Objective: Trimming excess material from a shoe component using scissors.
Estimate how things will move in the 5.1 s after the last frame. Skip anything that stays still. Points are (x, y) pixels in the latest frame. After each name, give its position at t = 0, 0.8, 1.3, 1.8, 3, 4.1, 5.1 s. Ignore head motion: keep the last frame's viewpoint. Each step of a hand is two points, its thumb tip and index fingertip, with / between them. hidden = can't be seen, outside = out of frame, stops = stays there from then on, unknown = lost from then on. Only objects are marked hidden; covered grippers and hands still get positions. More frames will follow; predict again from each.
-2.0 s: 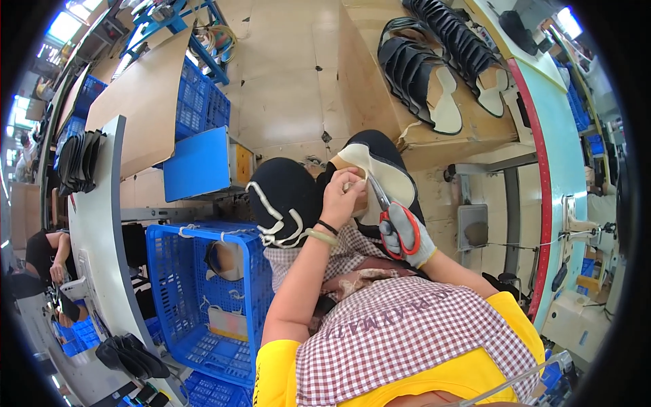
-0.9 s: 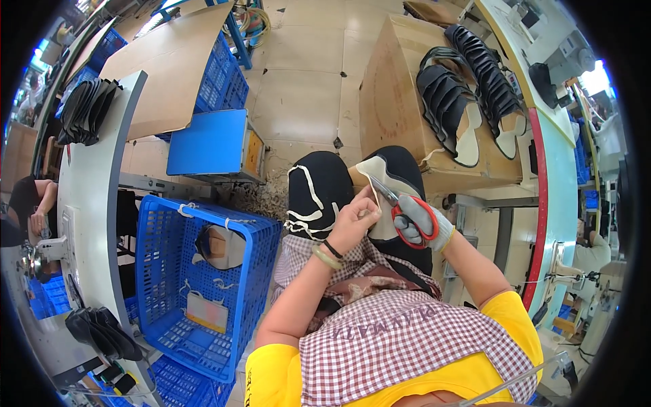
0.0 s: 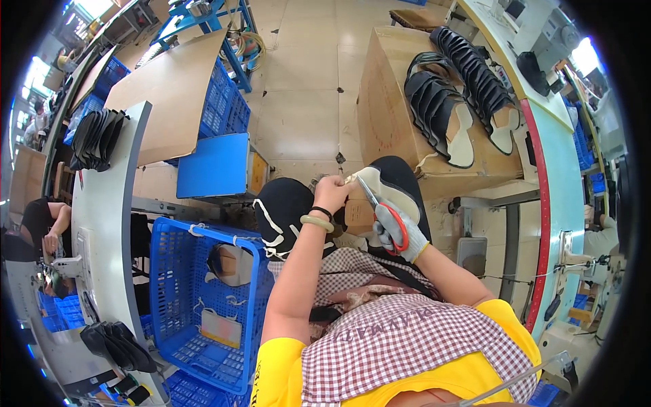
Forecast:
red-handled scissors: (378, 209) (351, 213) (395, 216) (404, 198) (430, 209) (417, 195) (510, 186)
black shoe upper with cream and tan lining: (376, 200) (352, 194) (372, 204) (366, 203) (379, 219) (372, 206) (473, 161)
thin cream lining strip: (350, 179) (327, 196) (370, 242) (356, 251) (340, 201) (340, 213) (428, 118)
left hand: (356, 184)/(344, 194) (327, 213)/(330, 215) (367, 253)/(363, 257) (342, 258)/(338, 267) (367, 205)/(368, 205) (363, 221)/(372, 203) (445, 123)/(442, 118)
right hand: (380, 209)/(372, 205) (360, 211)/(348, 225) (401, 223)/(388, 221) (396, 212)/(408, 178) (428, 231)/(431, 194) (417, 212)/(408, 192) (492, 183)/(504, 168)

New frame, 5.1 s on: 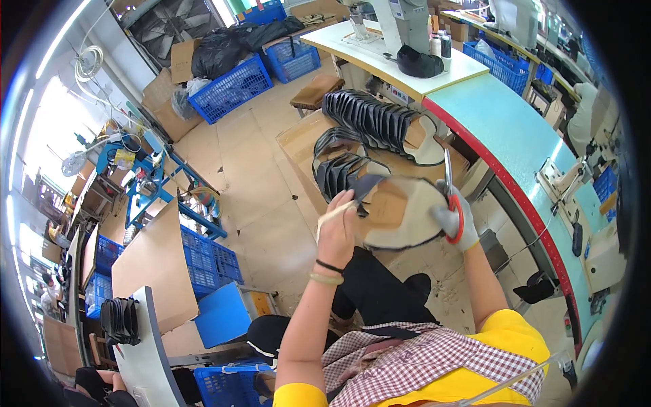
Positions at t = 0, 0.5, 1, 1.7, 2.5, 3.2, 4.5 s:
red-handled scissors: (451, 198) (433, 188) (420, 191) (449, 169) (408, 200) (299, 292) (314, 247)
black shoe upper with cream and tan lining: (399, 212) (399, 196) (391, 197) stops
black shoe upper with cream and tan lining: (266, 385) (266, 385) (266, 385) (266, 385) (285, 379) (266, 391) (340, 293)
left hand: (347, 208)/(345, 203) (338, 230)/(331, 224) (361, 173)/(362, 177) (258, 333)/(258, 333) (273, 381)/(263, 380) outside (356, 324)/(348, 322)
right hand: (431, 212)/(435, 188) (422, 194)/(428, 181) (411, 198)/(418, 186) (444, 170)/(444, 173) (398, 204)/(392, 183) (300, 305)/(286, 285) (317, 250)/(320, 242)

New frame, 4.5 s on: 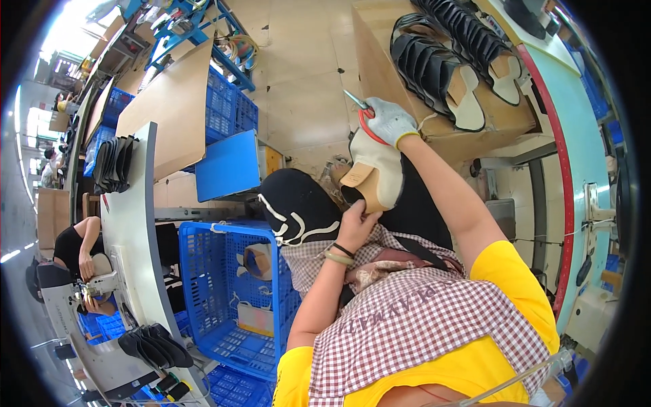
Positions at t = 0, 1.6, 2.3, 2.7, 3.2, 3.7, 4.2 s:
red-handled scissors: (365, 112) (419, 216) (402, 213) (393, 216) (394, 223) (403, 216) (409, 211)
black shoe upper with cream and tan lining: (373, 173) (365, 153) (360, 156) (361, 151) (371, 155) (379, 156) (378, 167)
thin cream lining strip: hidden hidden hidden hidden (365, 197) (387, 195) (388, 203)
left hand: (379, 213)/(371, 208) (364, 198)/(370, 186) (359, 200)/(358, 197) (357, 194)/(355, 193) (361, 199)/(364, 202) (380, 204)/(384, 204) (384, 229)/(384, 231)
right hand: (369, 116)/(373, 110) (425, 218)/(405, 208) (405, 212)/(391, 216) (402, 214)/(380, 212) (404, 217)/(384, 215) (418, 207)/(398, 219) (419, 201)/(405, 212)

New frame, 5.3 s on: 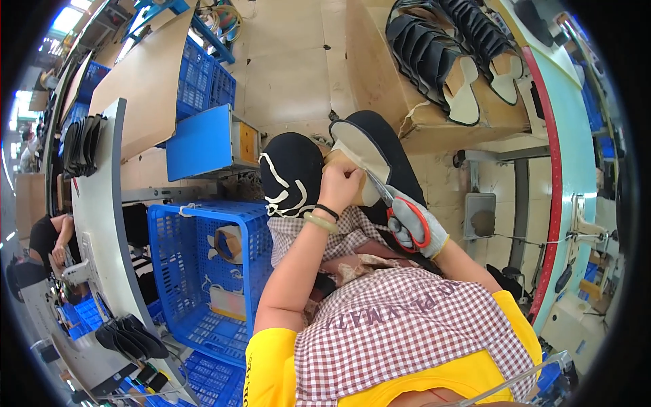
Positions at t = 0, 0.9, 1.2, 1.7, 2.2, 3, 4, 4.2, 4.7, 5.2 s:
red-handled scissors: (392, 203) (399, 192) (407, 189) (390, 185) (381, 172) (399, 184) (387, 190) (384, 188) (383, 175) (368, 163)
black shoe upper with cream and tan lining: (359, 161) (359, 159) (362, 159) (365, 156) (362, 154) (376, 152) (367, 153) (367, 156) (363, 157) (360, 148)
thin cream lining strip: (358, 169) (360, 169) (364, 168) (371, 172) (368, 160) (364, 140) (363, 156) (359, 159) (351, 154) (356, 181)
left hand: (360, 172)/(358, 173) (365, 174)/(366, 178) (370, 173)/(370, 178) (375, 181)/(375, 183) (356, 185)/(357, 177) (358, 141)/(360, 144) (362, 166)/(361, 164) (358, 169)/(357, 167) (352, 167)/(352, 169) (367, 210)/(371, 210)
right hand: (396, 203)/(384, 191) (405, 190)/(391, 182) (413, 181)/(391, 181) (388, 183)/(383, 177) (380, 168)/(378, 175) (410, 179)/(400, 190) (391, 193)/(385, 197) (386, 190)/(377, 186) (388, 171)/(383, 180) (373, 150)/(368, 168)

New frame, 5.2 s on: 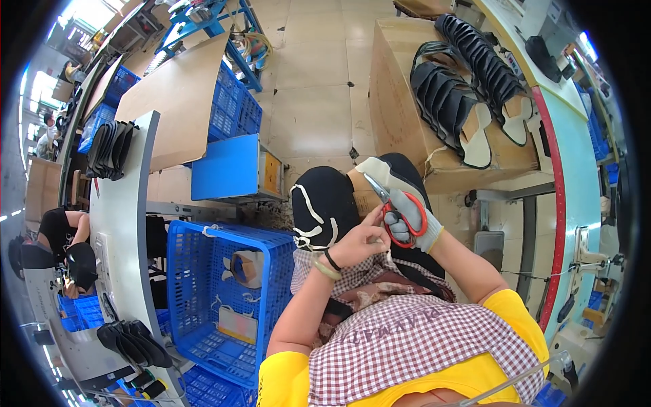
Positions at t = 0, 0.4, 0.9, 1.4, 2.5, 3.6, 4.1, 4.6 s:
red-handled scissors: (389, 202) (386, 205) (377, 211) (378, 209) (372, 224) (395, 229) (423, 227) (446, 191)
black shoe upper with cream and tan lining: (382, 188) (377, 194) (378, 194) (378, 196) (374, 193) (387, 209) (409, 207) (470, 224)
thin cream lining strip: (376, 219) (344, 185) (350, 177) (347, 177) (337, 197) hidden hidden hidden
left hand: (385, 245)/(389, 246) (355, 186)/(343, 175) (351, 179)/(351, 181) (350, 179)/(346, 185) (333, 204)/(335, 209) (272, 234)/(274, 225) (386, 184)/(389, 184) (372, 222)/(387, 215)
right hand: (393, 191)/(388, 207) (392, 195)/(386, 210) (377, 210)/(369, 204) (376, 208)/(366, 201) (378, 224)/(359, 215) (402, 225)/(392, 235) (431, 234)/(414, 213) (432, 203)/(421, 174)

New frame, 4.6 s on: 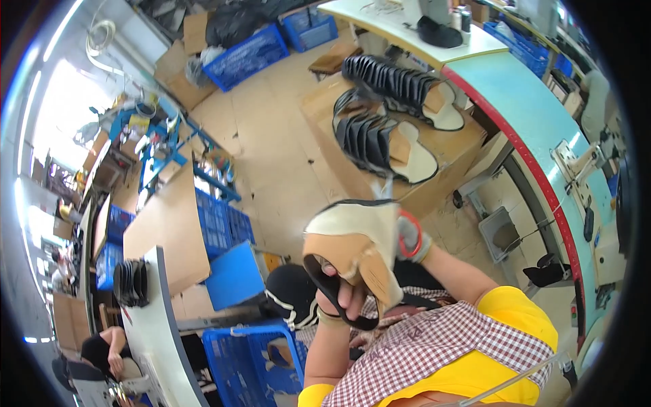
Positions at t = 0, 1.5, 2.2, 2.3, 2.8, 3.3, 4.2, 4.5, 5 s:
red-handled scissors: (400, 219) (485, 171) (425, 174) (422, 175) (393, 186) (350, 202) (345, 209) stops
black shoe upper with cream and tan lining: (353, 256) (442, 159) (380, 152) (373, 161) stops
left hand: (322, 280)/(325, 271) (395, 156)/(393, 140) (370, 137)/(345, 109) (350, 149)/(320, 133) (262, 381)/(274, 384) outside outside outside outside
right hand: (390, 236)/(374, 217) (470, 176)/(476, 159) (423, 175)/(426, 168) (421, 172)/(425, 169) (437, 134)/(436, 125) (341, 197)/(334, 179) (339, 216)/(336, 195) (339, 214)/(339, 192) (344, 210)/(339, 192)

